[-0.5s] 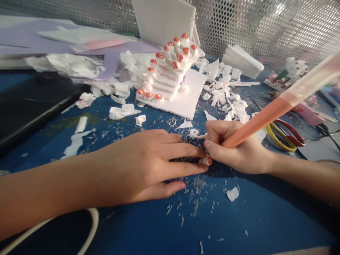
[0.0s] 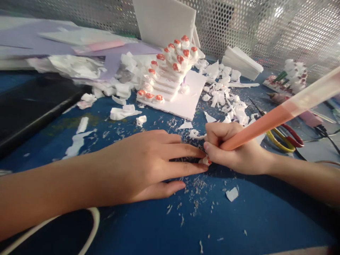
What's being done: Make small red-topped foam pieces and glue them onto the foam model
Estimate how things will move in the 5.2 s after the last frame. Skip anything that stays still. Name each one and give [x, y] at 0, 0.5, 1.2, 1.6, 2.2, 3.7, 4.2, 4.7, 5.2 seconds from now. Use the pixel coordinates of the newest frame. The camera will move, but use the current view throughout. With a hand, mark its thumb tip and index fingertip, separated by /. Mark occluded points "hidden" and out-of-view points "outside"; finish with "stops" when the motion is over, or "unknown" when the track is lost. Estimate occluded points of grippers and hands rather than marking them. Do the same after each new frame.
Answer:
orange marker pen: [277, 116] [278, 112] [279, 114] [279, 115] [278, 113] [285, 113] [284, 124] [284, 125] [287, 126]
left hand: [181, 179]/[207, 172] [182, 173]/[206, 170] [183, 175]/[208, 170] [181, 179]/[207, 173] [184, 178]/[207, 170] [206, 165]/[207, 164] [206, 164]/[201, 157] stops
right hand: [206, 152]/[225, 151] [204, 149]/[226, 151] [202, 144]/[224, 149] [203, 146]/[226, 150] [204, 148]/[227, 153] [207, 149]/[228, 154] [203, 152]/[225, 155] [204, 149]/[223, 154] [204, 154]/[224, 157]

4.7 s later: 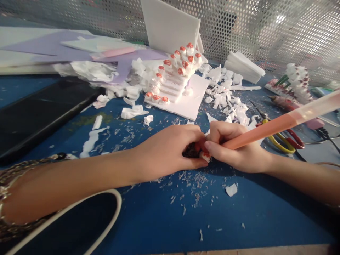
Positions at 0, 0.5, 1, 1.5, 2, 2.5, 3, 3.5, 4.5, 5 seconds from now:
orange marker pen: [279, 125] [281, 125] [281, 126] [280, 124] [281, 126] [284, 128] [284, 129] [282, 127] [278, 118] [278, 126]
right hand: [206, 146]/[223, 151] [205, 151]/[224, 154] [205, 152]/[225, 156] [205, 153]/[225, 155] [207, 152]/[226, 154] [205, 149]/[225, 152] [206, 150]/[224, 152] [206, 148]/[223, 151] [206, 149]/[225, 154] [206, 158]/[226, 159]

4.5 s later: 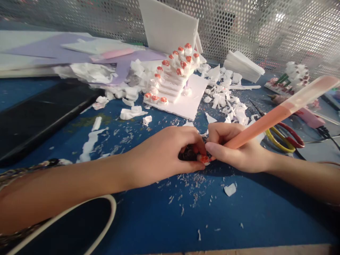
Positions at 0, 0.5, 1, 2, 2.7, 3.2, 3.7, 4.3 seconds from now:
orange marker pen: [275, 117] [275, 125] [278, 126] [286, 112] [250, 130] [232, 136] stops
small red-topped foam piece: [203, 159] [203, 160] [203, 160] [204, 159] [204, 155] [206, 146] [204, 138] [202, 127]
pink hot glue gun: [307, 116] [307, 116] [307, 116] [307, 116] [307, 116] [307, 116] [311, 101] [294, 69]
left hand: [205, 164]/[202, 157] [202, 163]/[198, 160] [202, 164]/[198, 160] [203, 167]/[205, 153] [209, 161]/[208, 158] [210, 149]/[210, 145] [207, 145]/[206, 136] [201, 131]/[201, 122]
right hand: [204, 149]/[223, 153] [204, 158]/[224, 159] [205, 156]/[226, 161] [211, 142]/[231, 146] [241, 108]/[239, 113] [300, 85]/[307, 97] [297, 108]/[301, 112] [267, 116]/[283, 112]

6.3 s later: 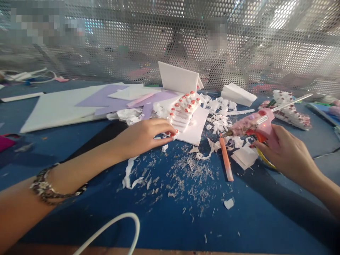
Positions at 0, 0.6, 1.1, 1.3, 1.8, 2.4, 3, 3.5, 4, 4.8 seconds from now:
small red-topped foam piece: [175, 133] [176, 135] [176, 134] [176, 134] [180, 133] [181, 132] [181, 132] [181, 133] [181, 133] [193, 137]
pink hot glue gun: [255, 123] [251, 125] [251, 126] [251, 126] [250, 127] [250, 127] [250, 127] [265, 121] [268, 124] [275, 131]
left hand: [172, 138]/[175, 136] [175, 139]/[178, 138] [175, 137]/[178, 136] [177, 137]/[179, 137] [180, 135]/[183, 135] [179, 133]/[184, 133] [181, 133]/[182, 134] [180, 126]/[183, 124] [171, 131]/[174, 127] [177, 144]/[187, 140]
right hand: [252, 144]/[269, 140] [251, 145]/[262, 136] [251, 145]/[262, 135] [251, 146]/[261, 136] [251, 146]/[261, 133] [250, 147]/[261, 134] [250, 146]/[261, 135] [265, 136]/[282, 135] unknown

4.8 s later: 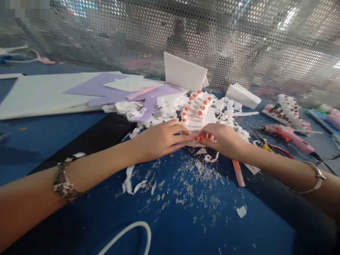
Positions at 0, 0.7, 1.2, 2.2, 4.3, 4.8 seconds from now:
left hand: [185, 144]/[194, 140] [184, 145]/[197, 136] [186, 146]/[194, 139] [133, 130]/[127, 113] unknown
right hand: [201, 141]/[202, 138] [201, 140]/[202, 140] [202, 141]/[201, 140] [237, 107]/[232, 111] unknown

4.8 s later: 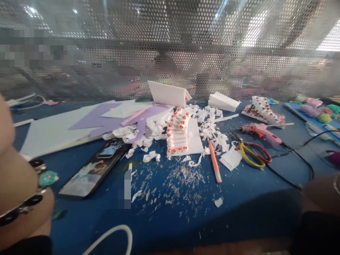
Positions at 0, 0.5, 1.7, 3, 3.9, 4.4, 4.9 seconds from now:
white foam staircase model with red decorations: [182, 133] [182, 133] [182, 126] [176, 126] stops
small white folded sheet: [231, 159] [231, 159] [231, 159] [229, 159] [200, 160] [187, 168] [188, 179]

